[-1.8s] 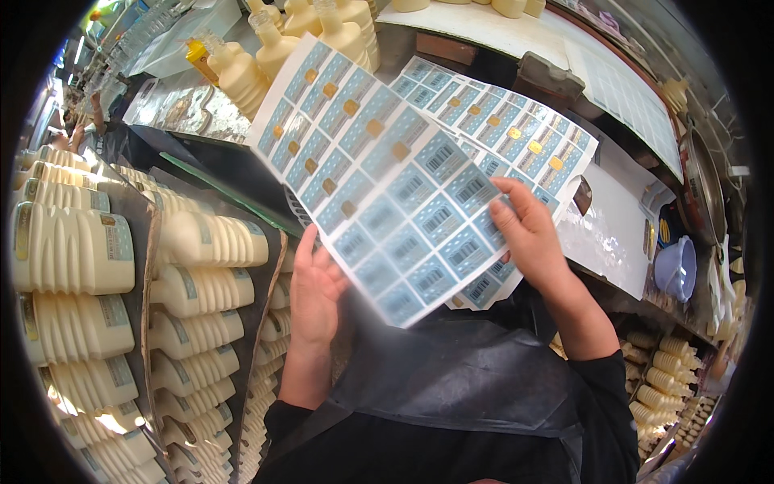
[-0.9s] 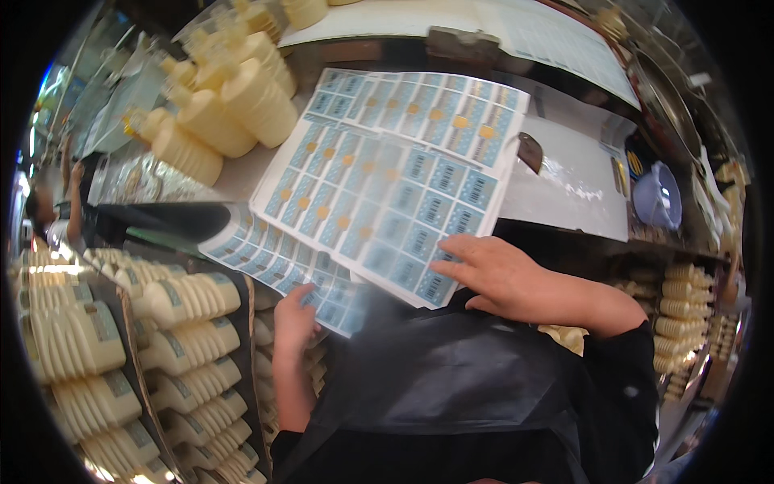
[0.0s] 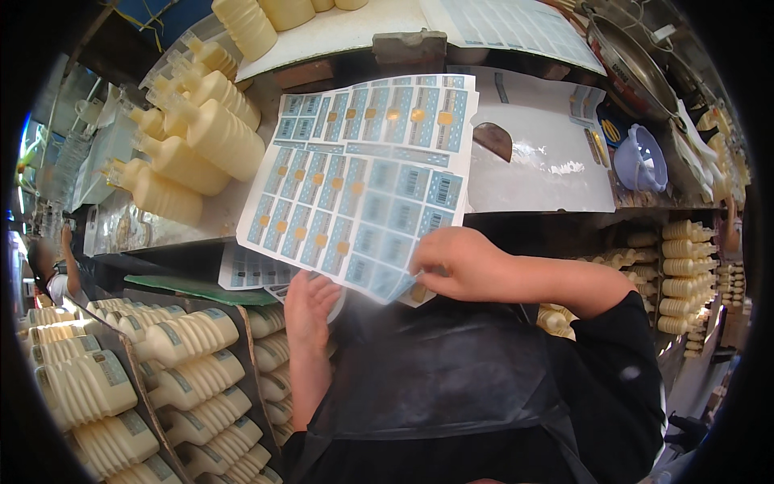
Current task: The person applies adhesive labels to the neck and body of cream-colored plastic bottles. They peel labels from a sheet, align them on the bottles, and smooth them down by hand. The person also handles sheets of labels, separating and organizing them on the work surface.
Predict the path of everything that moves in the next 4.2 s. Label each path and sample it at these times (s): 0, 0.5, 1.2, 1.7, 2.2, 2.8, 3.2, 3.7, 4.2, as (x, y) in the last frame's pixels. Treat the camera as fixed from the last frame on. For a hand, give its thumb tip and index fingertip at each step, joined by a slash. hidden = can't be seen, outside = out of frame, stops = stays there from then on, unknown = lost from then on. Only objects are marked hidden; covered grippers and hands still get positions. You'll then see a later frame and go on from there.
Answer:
blue barcode label sheet: (351, 220) (349, 221) (341, 218) (344, 213) (357, 203) (363, 207) (368, 208) (376, 197) (372, 190)
gold and blue label sheet: (290, 294) (290, 294) (302, 290) (292, 278) (294, 284) (299, 290) (300, 292) (300, 280) (297, 282)
stack of label sheets: (375, 136) (375, 136) (373, 145) (375, 142) (369, 129) (373, 126) (373, 121) (401, 124) (395, 116)
left hand: (298, 273)/(313, 266) (331, 310)/(341, 318) (298, 250)/(309, 242) (295, 244)/(306, 235) (293, 240)/(304, 231) (295, 265)/(305, 255) (292, 277)/(301, 266) (295, 294)/(297, 287) (302, 297)/(300, 290)
right hand: (423, 276)/(426, 271) (467, 187)/(483, 146) (449, 200)/(443, 174) (453, 198)/(449, 172) (466, 167)/(460, 169) (474, 169)/(471, 141) (479, 169)/(478, 142) (480, 170)/(477, 150) (477, 170)/(485, 147)

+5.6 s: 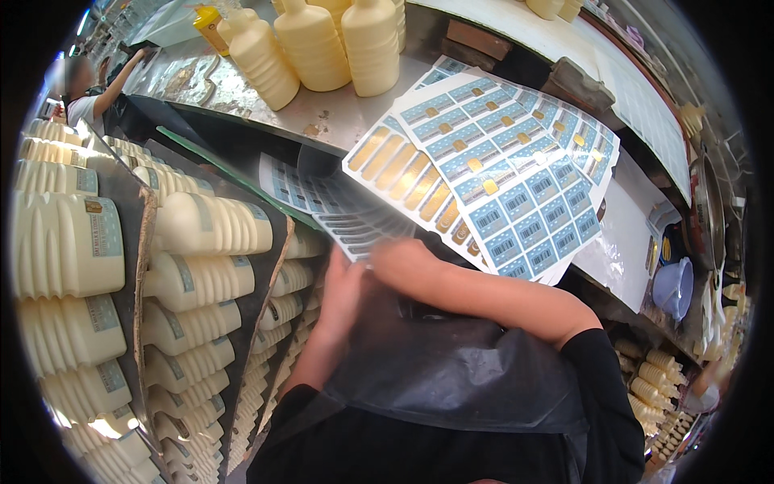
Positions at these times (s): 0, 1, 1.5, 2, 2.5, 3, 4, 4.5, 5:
blue barcode label sheet: (302, 190) (340, 206) (318, 209) (86, 88) outside (360, 63) (507, 179) (506, 177) (495, 173)
gold and blue label sheet: (363, 230) (364, 219) (354, 242) (547, 134) (587, 85) (493, 215) (456, 253) (423, 242) (414, 226)
left hand: (358, 255)/(346, 233) (319, 183)/(320, 185) (270, 165)/(273, 157) (39, 163)/(30, 140) unknown
right hand: (386, 268)/(385, 260) (412, 245)/(406, 240) (421, 263)/(421, 259) unknown

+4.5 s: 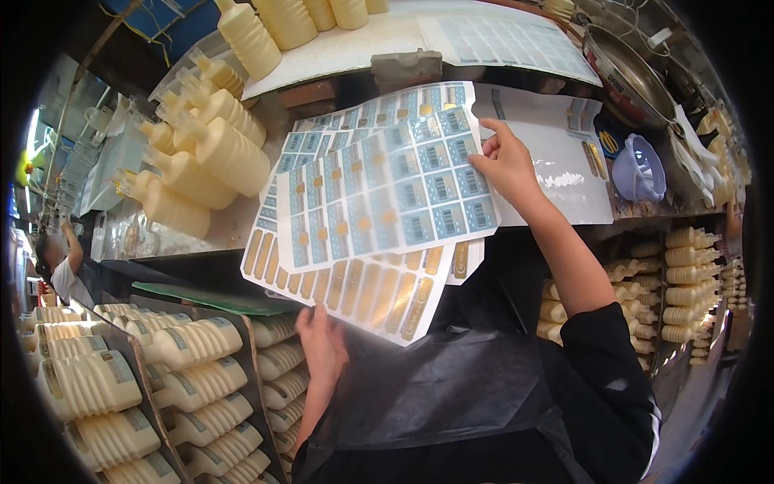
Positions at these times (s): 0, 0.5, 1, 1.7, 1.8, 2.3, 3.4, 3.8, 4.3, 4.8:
blue barcode label sheet: (387, 194) (377, 196) (375, 148) (373, 187) (370, 219) (355, 247) (451, 122) (505, 69) (340, 159) (362, 210)
gold and blue label sheet: (357, 284) (345, 275) (323, 255) (297, 292) (294, 304) (282, 298) (362, 213) (346, 207) (362, 282) (340, 283)
left hand: (318, 304)/(315, 293) (336, 293)/(332, 279) (290, 313)/(291, 294) (286, 314)/(299, 294) (286, 311)/(300, 291) (288, 302)/(304, 280) (319, 287)/(318, 270) (337, 286)/(334, 271) (330, 276)/(339, 260) (295, 268)/(319, 242)
right hand: (471, 165)/(482, 126) (434, 155)/(431, 112) (455, 96)/(460, 101) (450, 142)/(443, 132) (439, 180)/(430, 159) (434, 254)/(436, 219) (481, 123)/(476, 110) (607, 49)/(608, 33) (460, 67)/(442, 40) (460, 178)/(457, 160)

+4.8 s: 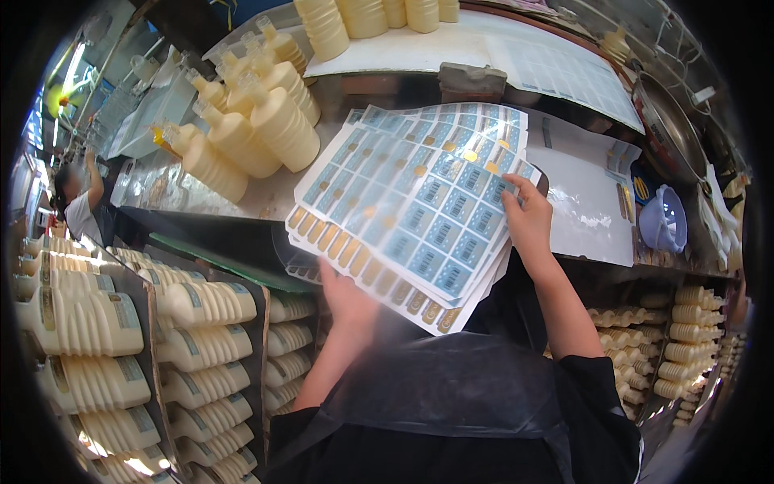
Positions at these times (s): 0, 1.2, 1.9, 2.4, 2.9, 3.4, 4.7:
blue barcode label sheet: (405, 206) (417, 238) (408, 233) (404, 232) (458, 221) (408, 154) (361, 143)
gold and blue label sheet: (369, 272) (357, 263) (468, 155) (447, 154) (466, 118) (393, 36) (311, 62)
stack of label sheets: (441, 127) (426, 211) (424, 206) (427, 196) (471, 161) (417, 100) (344, 100)
left hand: (328, 248)/(356, 228) (350, 240)/(353, 240) (332, 230)/(336, 231) (326, 225)/(336, 222) (312, 238)/(351, 234) (287, 229)/(271, 199) (281, 204)/(257, 181)
right hand: (504, 195)/(504, 177) (508, 235)/(508, 221) (500, 237)/(498, 225) (489, 235)/(494, 219) (557, 229)/(552, 200) (563, 156)/(561, 126) (466, 130)/(462, 124)

